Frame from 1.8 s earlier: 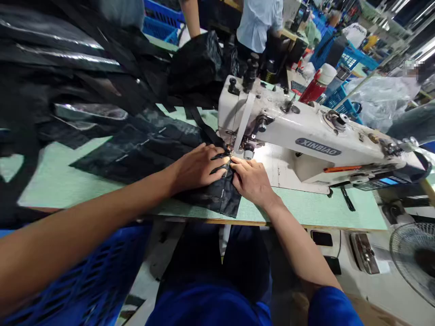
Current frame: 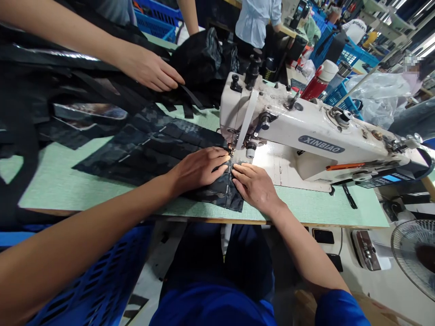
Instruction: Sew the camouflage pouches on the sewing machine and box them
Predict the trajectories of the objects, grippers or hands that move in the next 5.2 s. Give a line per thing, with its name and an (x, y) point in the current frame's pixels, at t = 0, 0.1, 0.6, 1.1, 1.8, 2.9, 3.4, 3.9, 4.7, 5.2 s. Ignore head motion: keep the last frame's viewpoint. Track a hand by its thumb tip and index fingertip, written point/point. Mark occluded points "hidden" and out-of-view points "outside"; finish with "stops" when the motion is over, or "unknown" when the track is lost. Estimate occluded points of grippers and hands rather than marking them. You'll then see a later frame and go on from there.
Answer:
right hand: (233, 179)/(227, 174) (233, 180)/(226, 174) (235, 176)/(227, 171) (236, 175)/(227, 170) (255, 143)/(252, 152) (254, 142)/(253, 151) (254, 142)/(253, 149) (254, 142)/(253, 148) (236, 164)/(234, 164) (233, 167)/(229, 166)

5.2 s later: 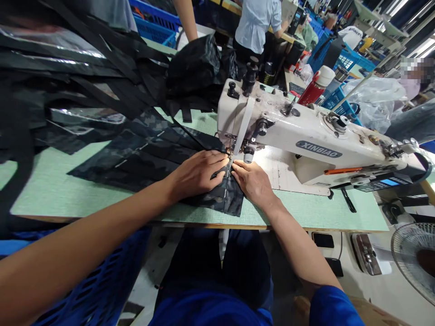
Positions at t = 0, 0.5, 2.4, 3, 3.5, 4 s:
camouflage fabric panel with webbing: (163, 159) (164, 157) (163, 145) stops
left hand: (222, 170)/(231, 165) (214, 175)/(225, 175) (222, 164)/(228, 164) stops
right hand: (231, 171)/(228, 170) (229, 176)/(227, 179) (234, 167)/(230, 169) stops

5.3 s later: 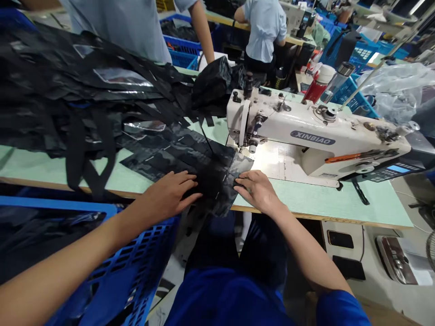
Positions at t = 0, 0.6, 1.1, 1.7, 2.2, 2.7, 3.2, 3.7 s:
camouflage fabric panel with webbing: (187, 165) (179, 166) (82, 98) outside hidden hidden hidden hidden
camouflage panel with clear window: (144, 129) (144, 129) (144, 129) (144, 129) (144, 129) (144, 129) (144, 129) (186, 159)
left hand: (199, 192)/(199, 186) (171, 183)/(189, 171) (37, 45)/(36, 58) outside (197, 96)/(196, 87) (197, 91)/(197, 84) (128, 76)/(118, 81) (190, 189)/(193, 180)
right hand: (234, 187)/(232, 182) (236, 187)/(233, 179) (241, 185)/(239, 181) (242, 183)/(239, 180) stops

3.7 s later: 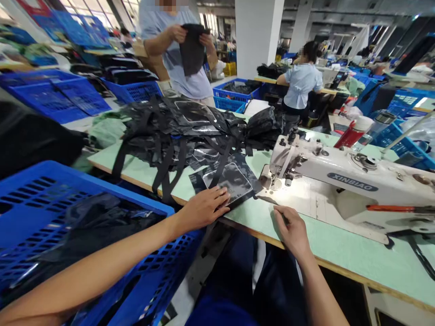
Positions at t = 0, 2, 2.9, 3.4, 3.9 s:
camouflage panel with clear window: (228, 179) (249, 193) (249, 191) (253, 189) (253, 189)
camouflage zip pouch: hidden hidden hidden (273, 264) (252, 254)
left hand: (228, 206)/(230, 198) (231, 206)/(241, 202) (233, 204)/(244, 200) (262, 218)/(270, 219) unknown

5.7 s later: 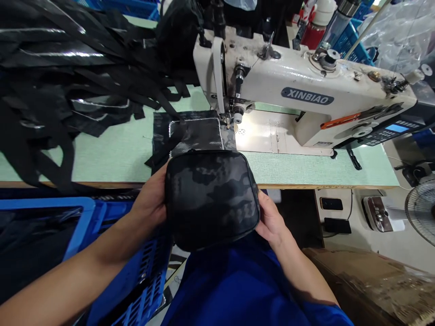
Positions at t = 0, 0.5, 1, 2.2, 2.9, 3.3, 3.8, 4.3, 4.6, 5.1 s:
camouflage panel with clear window: (196, 136) (196, 136) (196, 136) (202, 142) (203, 141) (204, 140) (205, 133) (204, 129) (204, 126) (202, 121)
camouflage zip pouch: (211, 199) (222, 190) (168, 145) (167, 138) (168, 141) (168, 141) (177, 125) (178, 119) (179, 117) (178, 114)
left hand: (191, 161)/(197, 166) (176, 184)/(183, 195) (143, 137)/(128, 127) (212, 159)/(209, 157) (208, 158)/(216, 153) (208, 159)/(217, 153) (211, 148)/(221, 141) (213, 145)/(221, 140) (213, 143)/(222, 138) (216, 140)/(219, 137)
right hand: (259, 186)/(246, 191) (263, 183)/(256, 184) (208, 137)/(209, 147) (226, 159)/(222, 150) (225, 166)/(222, 155) (226, 166)/(221, 155) (227, 155)/(221, 145) (227, 152)/(221, 142) (228, 149)/(223, 140) (226, 137)/(230, 139)

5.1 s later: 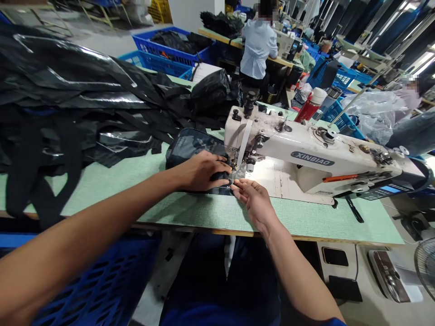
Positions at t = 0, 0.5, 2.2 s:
camouflage panel with clear window: (219, 165) (220, 169) (219, 153)
camouflage zip pouch: (198, 155) (199, 158) (197, 142)
left hand: (226, 179)/(229, 175) (221, 183)/(225, 177) (228, 167)/(224, 162)

